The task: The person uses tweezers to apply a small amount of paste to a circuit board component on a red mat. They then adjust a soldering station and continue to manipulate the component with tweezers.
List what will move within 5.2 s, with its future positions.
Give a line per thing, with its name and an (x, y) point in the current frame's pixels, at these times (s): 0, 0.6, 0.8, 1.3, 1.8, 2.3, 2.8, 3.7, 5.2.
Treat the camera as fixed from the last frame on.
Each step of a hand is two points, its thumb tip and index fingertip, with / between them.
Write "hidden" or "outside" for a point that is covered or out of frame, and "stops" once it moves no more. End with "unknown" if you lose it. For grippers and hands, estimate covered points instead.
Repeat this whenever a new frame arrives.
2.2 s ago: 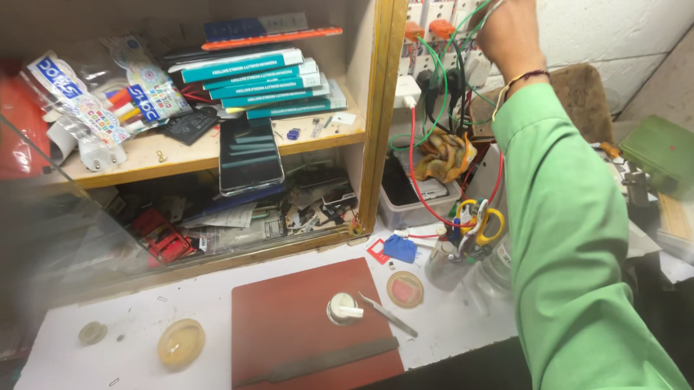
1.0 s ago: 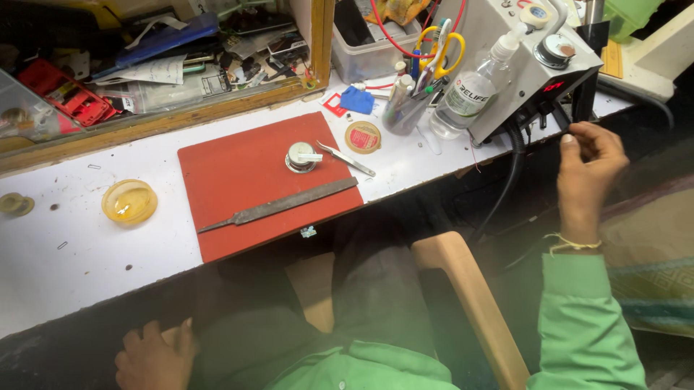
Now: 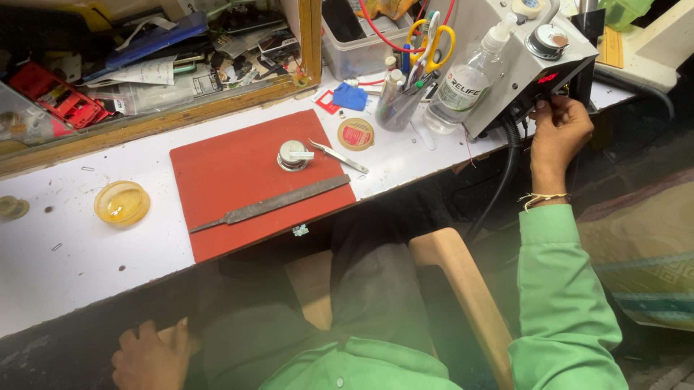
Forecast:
right hand: (543, 101)/(549, 99) (542, 98)/(551, 93) (532, 111)/(556, 99) (544, 102)/(553, 98) (544, 98)/(551, 95) (542, 98)/(549, 94) (540, 99)/(548, 94) (541, 99)/(552, 95) (517, 108)/(523, 102)

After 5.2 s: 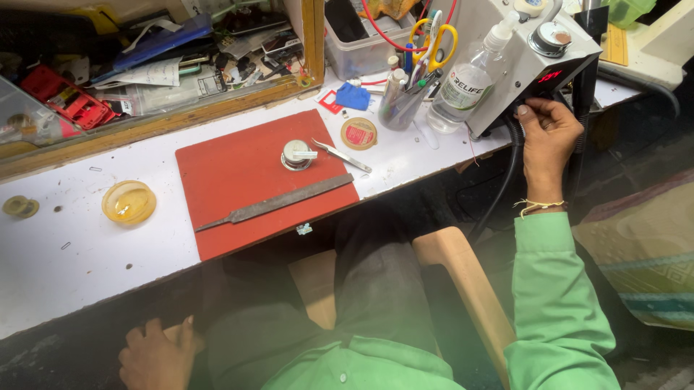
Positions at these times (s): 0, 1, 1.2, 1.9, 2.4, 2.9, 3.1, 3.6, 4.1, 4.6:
hot air gun with black handle and hose: (591, 39) (590, 43) (590, 42) (454, 126) outside outside outside (214, 346) (311, 253) (314, 253)
left hand: (191, 323)/(155, 322) (192, 320)/(159, 320) (189, 318)/(167, 315) (303, 353)/(286, 304) outside outside outside (261, 326)/(250, 324) (328, 252)/(315, 242) (335, 252)/(320, 247)
right hand: (521, 107)/(527, 102) (571, 104)/(598, 90) (568, 92)/(586, 86) (523, 179)/(556, 140) (357, 372)/(356, 334) (351, 275)/(371, 258) (324, 245)/(342, 236) (341, 215)/(339, 201) (369, 238)/(375, 220) (368, 254)/(374, 236)

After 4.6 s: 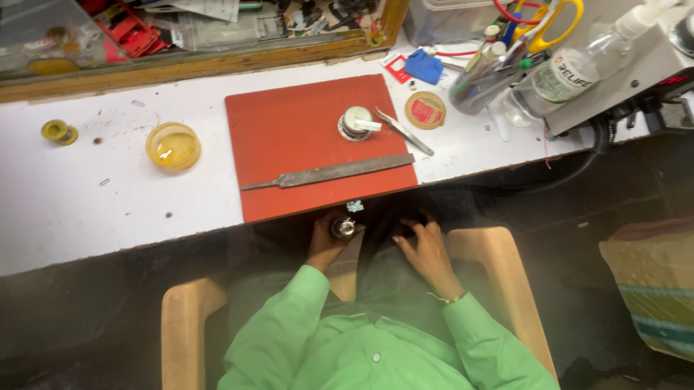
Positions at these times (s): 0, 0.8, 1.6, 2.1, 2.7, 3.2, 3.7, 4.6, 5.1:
hot air gun with black handle and hose: (343, 227) (343, 226) (360, 223) (359, 222) (357, 222) (357, 223) (358, 223) (354, 223) (351, 221)
curved metal tweezers: (406, 132) (405, 131) (435, 252) (427, 253) (424, 253) (422, 253) (422, 253) (416, 185) (421, 183)
left hand: (363, 229)/(348, 221) (362, 228)/(351, 217) (375, 222)/(361, 204) (374, 221)/(360, 204) stops
right hand: (397, 238)/(405, 220) (400, 136)/(408, 127) (430, 259)/(433, 244) (422, 260)/(424, 247) (419, 259)/(419, 246) (418, 258)/(418, 245) (418, 259)/(418, 246) (419, 192)/(421, 179) (425, 188)/(427, 175)

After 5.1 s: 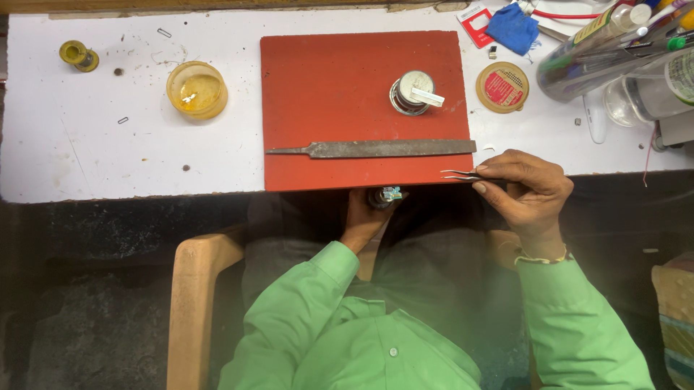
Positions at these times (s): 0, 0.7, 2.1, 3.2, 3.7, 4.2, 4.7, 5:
curved metal tweezers: (474, 175) (473, 175) (469, 173) (466, 173) (442, 186) (456, 178) (449, 181) (443, 185)
right hand: (477, 181)/(483, 167) (476, 181)/(482, 167) (474, 181)/(480, 166) (472, 180)/(478, 165) (449, 189)/(453, 176) (461, 184)/(467, 172) (456, 187)/(462, 175) (454, 191)/(458, 178)

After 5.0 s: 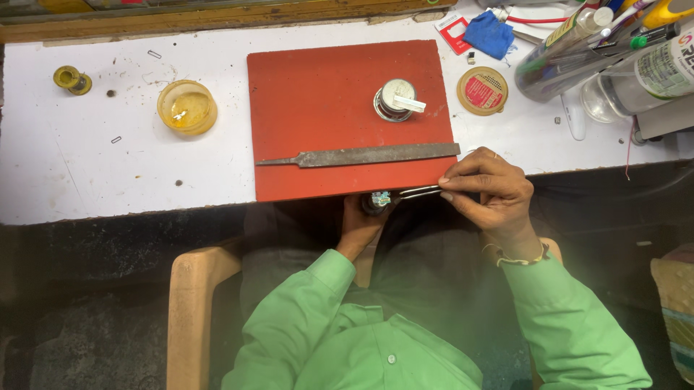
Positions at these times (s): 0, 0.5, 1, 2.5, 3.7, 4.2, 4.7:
hot air gun with black handle and hose: (374, 203) (374, 203) (375, 204) (374, 204) (375, 204) (374, 212) (355, 216)
curved metal tweezers: (430, 190) (423, 196) (421, 196) stops
left hand: (398, 201)/(385, 183) (398, 203)/(384, 184) (399, 203)/(384, 183) (398, 203)/(384, 184) (400, 203)/(385, 183) (395, 211)/(384, 193) (381, 215)/(368, 204)
right hand: (442, 195)/(444, 182) (437, 201)/(437, 190) (434, 201)/(434, 190) stops

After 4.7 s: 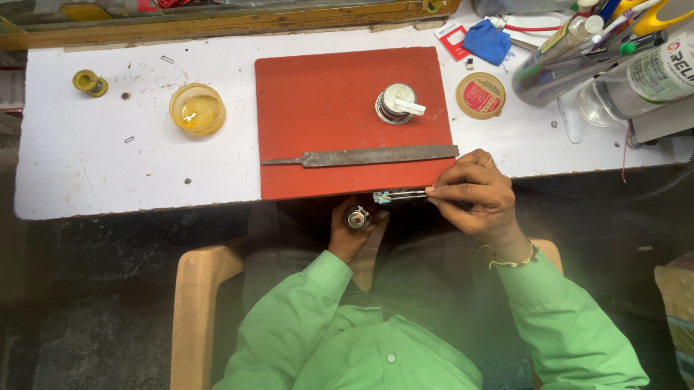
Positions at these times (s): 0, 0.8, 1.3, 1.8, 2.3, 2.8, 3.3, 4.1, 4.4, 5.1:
hot air gun with black handle and hose: (358, 218) (360, 218) (359, 218) (359, 218) (359, 217) (360, 217) (360, 217) (357, 216) (355, 219) (332, 243)
curved metal tweezers: (418, 194) (419, 191) (418, 192) (418, 192) (418, 192) (434, 176) (436, 176) (439, 180) (462, 171) (431, 186)
left hand: (383, 217)/(370, 205) (385, 218)/(373, 208) (386, 217)/(373, 208) (385, 219)/(374, 208) (386, 217)/(374, 209) (386, 216)/(373, 207) (387, 216)/(374, 207) (384, 215)/(373, 206) (381, 219)/(369, 206) (371, 234)/(359, 231)
right hand: (430, 198)/(431, 190) (431, 196)/(431, 190) (431, 197)/(431, 190) (433, 195)/(431, 190) (433, 196)/(431, 190) (444, 179)/(446, 173) (445, 180)/(448, 174) (447, 184)/(450, 175) (465, 179)/(470, 163) (416, 190)/(424, 173)

